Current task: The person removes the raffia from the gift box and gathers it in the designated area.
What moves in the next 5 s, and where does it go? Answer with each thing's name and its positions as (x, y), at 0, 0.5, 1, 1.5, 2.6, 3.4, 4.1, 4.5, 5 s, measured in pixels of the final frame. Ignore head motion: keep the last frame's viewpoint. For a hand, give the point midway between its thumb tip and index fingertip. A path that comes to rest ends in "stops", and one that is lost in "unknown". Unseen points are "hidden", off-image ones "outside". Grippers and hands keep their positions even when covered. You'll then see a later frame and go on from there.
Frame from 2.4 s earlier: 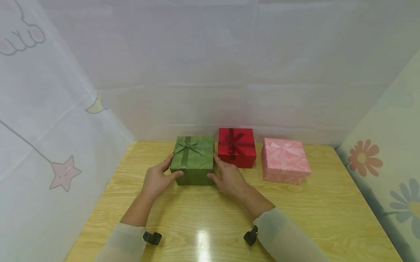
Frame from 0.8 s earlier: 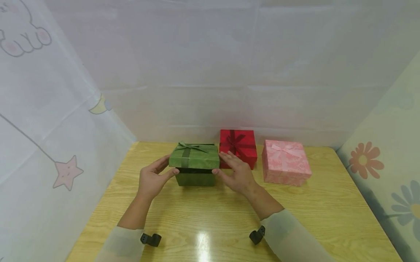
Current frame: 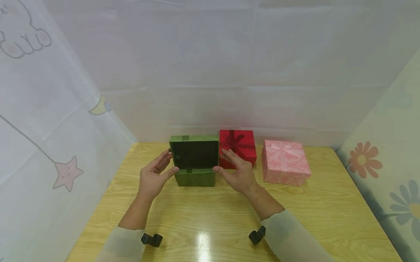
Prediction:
green gift box lid: (195, 153) (195, 152) (194, 154) (190, 155) (179, 159) (166, 163) (157, 166) (152, 167) (149, 172)
left hand: (167, 160) (166, 160) (165, 162) (165, 166) (153, 169) (141, 173) (131, 178) (126, 179) (123, 181)
right hand: (212, 160) (212, 161) (208, 165) (205, 167) (192, 170) (180, 174) (170, 177) (166, 178) (162, 182)

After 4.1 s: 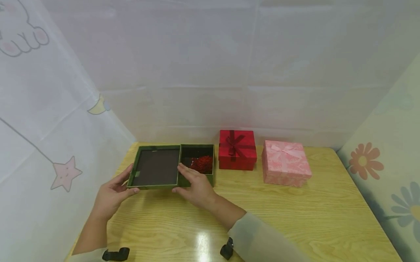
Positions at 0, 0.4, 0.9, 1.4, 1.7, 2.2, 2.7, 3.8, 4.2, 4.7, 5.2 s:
green gift box lid: (156, 167) (151, 168) (148, 172) (148, 176) (149, 179) (151, 183) (152, 182) (153, 174) stops
left hand: (130, 178) (125, 180) (122, 182) (123, 184) (124, 187) (126, 189) (129, 189) (129, 179) (134, 175) (148, 170) (161, 170)
right hand: (170, 178) (165, 179) (161, 183) (160, 187) (160, 189) (161, 193) (162, 191) (159, 189) (159, 187) (165, 182) (176, 172)

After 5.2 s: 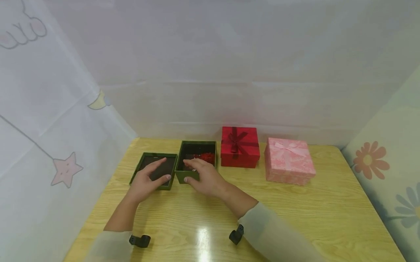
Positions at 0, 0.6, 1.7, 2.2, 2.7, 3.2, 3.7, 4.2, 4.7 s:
bunch of red raffia: (207, 158) (207, 158) (207, 158) (198, 161) (197, 160) (196, 161) (197, 157) (199, 156) (203, 158)
left hand: (162, 168) (172, 162) unknown
right hand: (178, 170) (189, 160) (194, 158) (196, 161) (199, 161) (196, 160) (194, 155) (195, 155) (200, 157)

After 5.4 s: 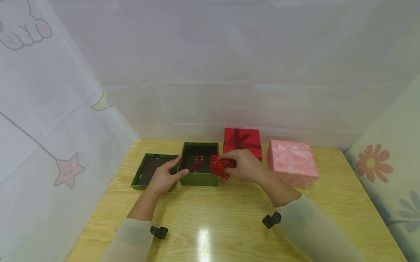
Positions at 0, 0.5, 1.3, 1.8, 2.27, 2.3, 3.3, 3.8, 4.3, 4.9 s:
bunch of red raffia: (221, 166) (236, 174) (262, 183) (283, 192) (299, 196) (300, 196) (323, 197) (324, 198) (323, 197) (327, 197)
right hand: (216, 165) (231, 171) (255, 183) (275, 192) (291, 196) (292, 196) (319, 199) (321, 198) (318, 197) (317, 183)

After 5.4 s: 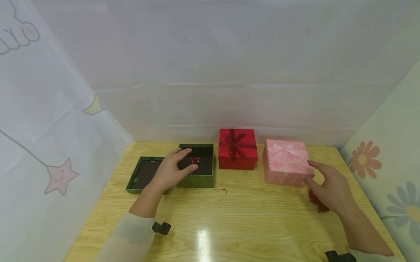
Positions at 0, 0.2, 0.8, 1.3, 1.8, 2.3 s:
left hand: (188, 157) (192, 156) (202, 154) (211, 153) (217, 153) (220, 152)
right hand: (300, 170) (290, 165) (267, 157) (253, 154) (247, 154) (246, 154)

